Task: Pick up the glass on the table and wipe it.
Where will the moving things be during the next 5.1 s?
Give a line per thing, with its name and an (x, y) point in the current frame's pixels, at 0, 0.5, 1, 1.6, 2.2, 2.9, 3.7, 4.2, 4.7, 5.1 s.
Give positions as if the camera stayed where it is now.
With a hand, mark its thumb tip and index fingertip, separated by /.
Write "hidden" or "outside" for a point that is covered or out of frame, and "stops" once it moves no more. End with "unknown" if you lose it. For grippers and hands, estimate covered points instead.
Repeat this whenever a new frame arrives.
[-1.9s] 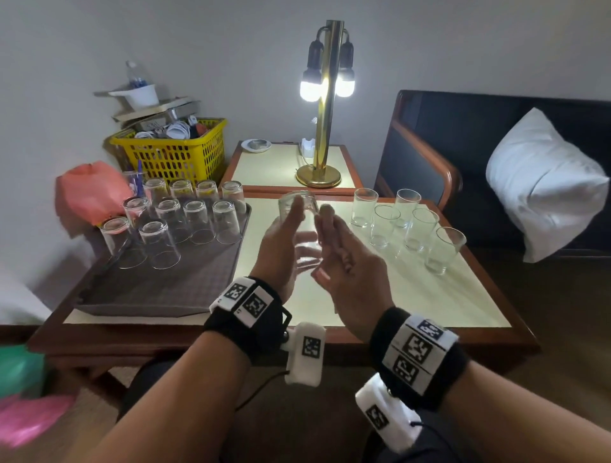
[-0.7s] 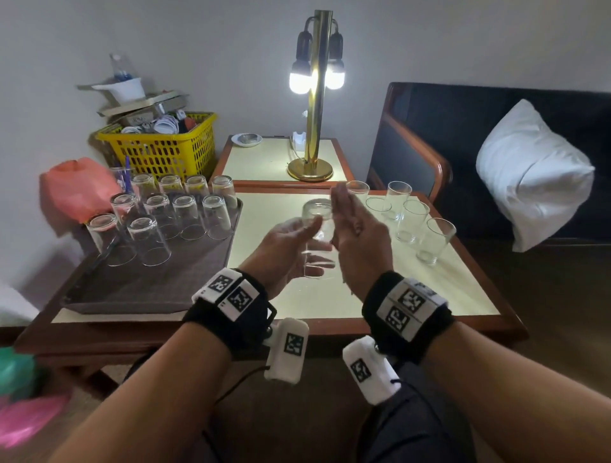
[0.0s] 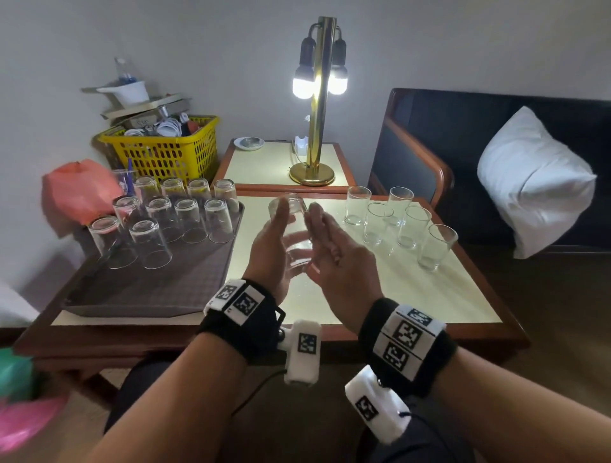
clear drinking glass: (292, 232) (290, 225) (313, 228) (297, 223) (312, 230) (297, 216) (311, 233) (310, 256) (303, 264) (314, 265)
small folded pinkish cloth: (317, 227) (319, 223) (339, 218) (324, 223) (338, 217) (326, 215) (338, 225) (315, 231) (308, 245) (318, 236)
left hand: (293, 202)/(307, 215) (301, 197)/(306, 205) (321, 205)/(318, 216) (299, 198)/(310, 215) (314, 198)/(325, 214) (311, 186)/(313, 201) (322, 205)/(317, 216) (332, 271)/(305, 229) (323, 279)/(296, 233) (335, 279)/(308, 233)
right hand: (308, 240)/(321, 205) (309, 241)/(324, 200) (327, 228)/(342, 194) (316, 246)/(327, 203) (326, 231)/(340, 193) (317, 226)/(330, 193) (327, 241)/(342, 200) (334, 241)/(316, 223) (326, 262)/(306, 248) (337, 247)/(317, 235)

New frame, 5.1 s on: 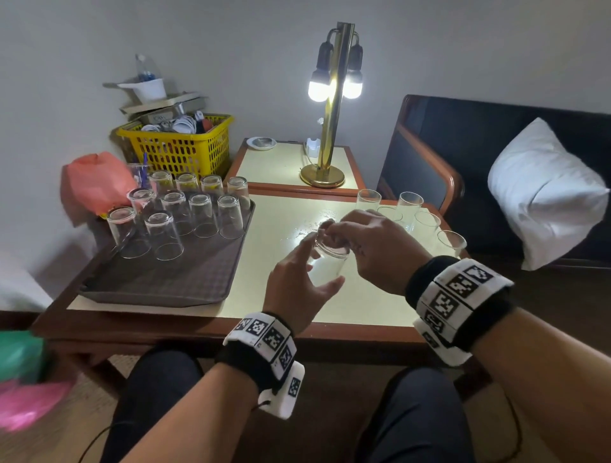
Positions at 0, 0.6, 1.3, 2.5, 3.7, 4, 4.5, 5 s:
clear drinking glass: (325, 263) (345, 268) (330, 270) (342, 268) (324, 264) (322, 267) (293, 246) (294, 251)
small folded pinkish cloth: (330, 235) (351, 244) (342, 253) (346, 245) (334, 247) (332, 252) (352, 235) (299, 262)
left hand: (345, 278)/(320, 232) (360, 286)/(342, 238) (350, 289)/(330, 242) (357, 290)/(339, 238) (343, 276)/(323, 231) (340, 281)/(319, 237) (304, 231)/(278, 226) (296, 226)/(281, 242)
right hand: (348, 247)/(330, 234) (364, 260)/(347, 240) (360, 266)/(345, 251) (359, 258)/(343, 242) (351, 260)/(334, 245) (348, 266)/(331, 251) (352, 239)/(347, 223) (320, 287)/(299, 256)

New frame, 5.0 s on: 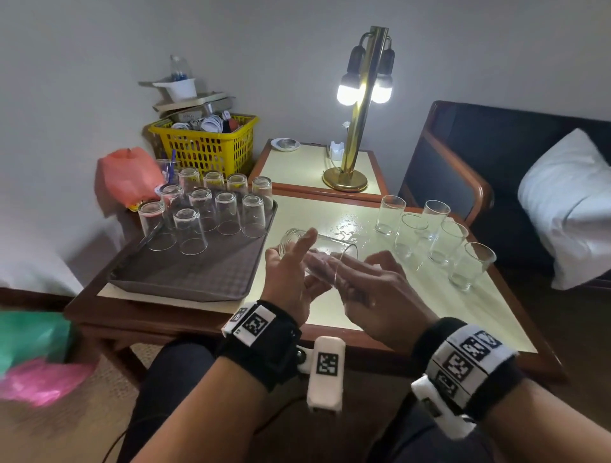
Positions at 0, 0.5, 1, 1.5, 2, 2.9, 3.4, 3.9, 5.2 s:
clear drinking glass: (319, 255) (337, 258) (331, 263) (329, 250) (323, 249) (323, 247) (325, 244) (326, 249) (341, 242)
small folded pinkish cloth: (325, 266) (344, 268) (336, 271) (335, 254) (328, 253) (326, 259) (327, 257) (329, 261) (346, 250)
left hand: (324, 230)/(305, 244) (338, 237)/(318, 240) (330, 242)/(313, 247) (335, 228)/(316, 237) (328, 228)/(302, 219) (329, 220)/(292, 215) (337, 216)/(299, 209) (335, 226)/(310, 215) (349, 225)/(326, 218)
right hand: (344, 293)/(324, 260) (335, 290)/(321, 242) (332, 309)/(315, 281) (325, 294)/(315, 268) (318, 294)/(302, 257) (331, 287)/(298, 250) (330, 284)/(296, 244) (335, 291)/(302, 259) (339, 289)/(316, 240)

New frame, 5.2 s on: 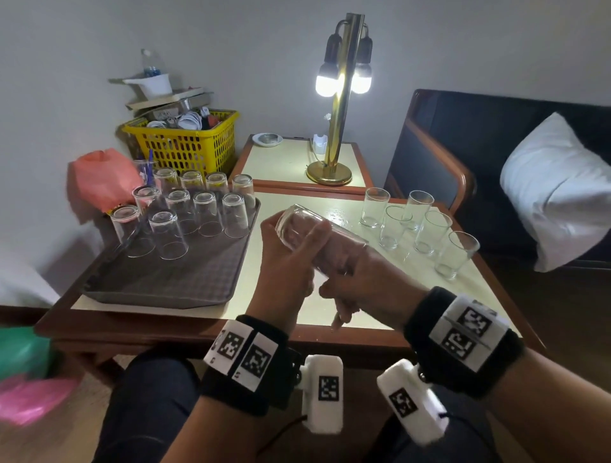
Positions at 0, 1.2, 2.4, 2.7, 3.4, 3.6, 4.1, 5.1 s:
small folded pinkish cloth: (327, 248) (322, 258) (333, 249) (327, 261) (331, 244) (322, 261) stops
left hand: (327, 223)/(304, 216) (319, 218)/(291, 209) (325, 217)/(309, 211) (325, 223)/(307, 215) (327, 214)/(307, 210) (325, 214)/(296, 208) (330, 222)/(298, 215) (330, 226)/(302, 222)
right hand: (321, 289)/(294, 239) (325, 284)/(284, 241) (326, 290)/(298, 235) (326, 293)/(290, 246) (327, 280)/(301, 227) (322, 289)/(283, 237) (324, 288)/(288, 244) (318, 296)/(291, 245)

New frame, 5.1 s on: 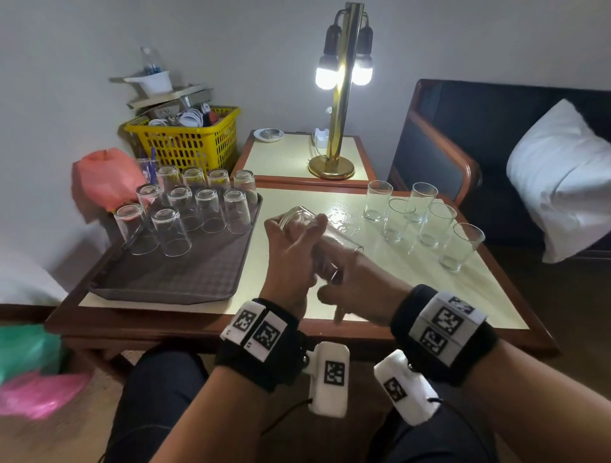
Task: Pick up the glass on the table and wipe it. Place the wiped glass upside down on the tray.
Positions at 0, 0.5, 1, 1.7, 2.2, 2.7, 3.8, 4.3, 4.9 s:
clear drinking glass: (320, 242) (317, 237) (244, 216) (219, 227) (202, 234) stops
clear drinking glass: (461, 247) (461, 247) (461, 247) (461, 247) (461, 247) (461, 247) (454, 237) (380, 249) (327, 225)
small folded pinkish cloth: (326, 253) (321, 245) (386, 263) hidden hidden (484, 320) (483, 317) (420, 205) (367, 218)
left hand: (329, 219)/(302, 217) (313, 208)/(300, 216) (262, 200)/(241, 193) unknown
right hand: (319, 290)/(290, 240) (310, 286)/(290, 226) (383, 283)/(367, 255) unknown

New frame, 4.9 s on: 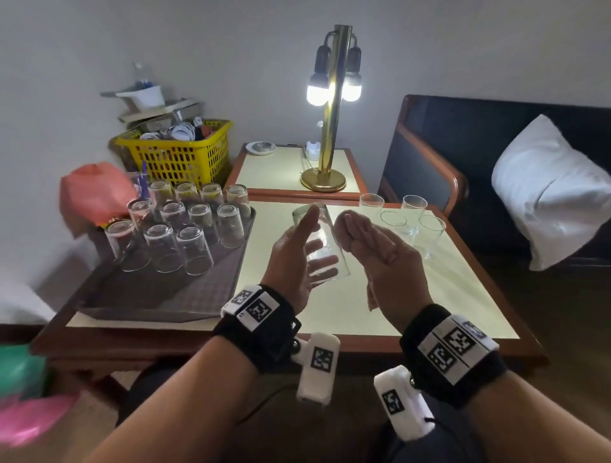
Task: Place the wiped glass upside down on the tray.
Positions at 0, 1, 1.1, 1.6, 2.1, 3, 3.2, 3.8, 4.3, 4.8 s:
clear drinking glass: (321, 242) (335, 232) (336, 232) (326, 229) (322, 223) (341, 241) (326, 234) (332, 239) (324, 237) (322, 235)
small folded pinkish cloth: (361, 235) (362, 246) (362, 246) (352, 236) (350, 235) (367, 230) (349, 233) (359, 225) (349, 224) (348, 225)
left hand: (320, 206)/(321, 223) (327, 206)/(335, 215) (337, 209)/(338, 216) (314, 197)/(332, 215) (325, 189)/(337, 212) (335, 207)/(342, 223) (318, 199)/(335, 216) (332, 210)/(334, 222) (322, 204)/(327, 221) (325, 204)/(329, 219)
right hand: (356, 240)/(352, 224) (370, 217)/(361, 201) (371, 216)/(363, 199) (349, 231)/(353, 203) (350, 230)/(353, 204) (360, 217)/(361, 197) (342, 226)/(347, 201) (351, 214)/(350, 198) (341, 212)/(345, 190) (342, 213)/(345, 192)

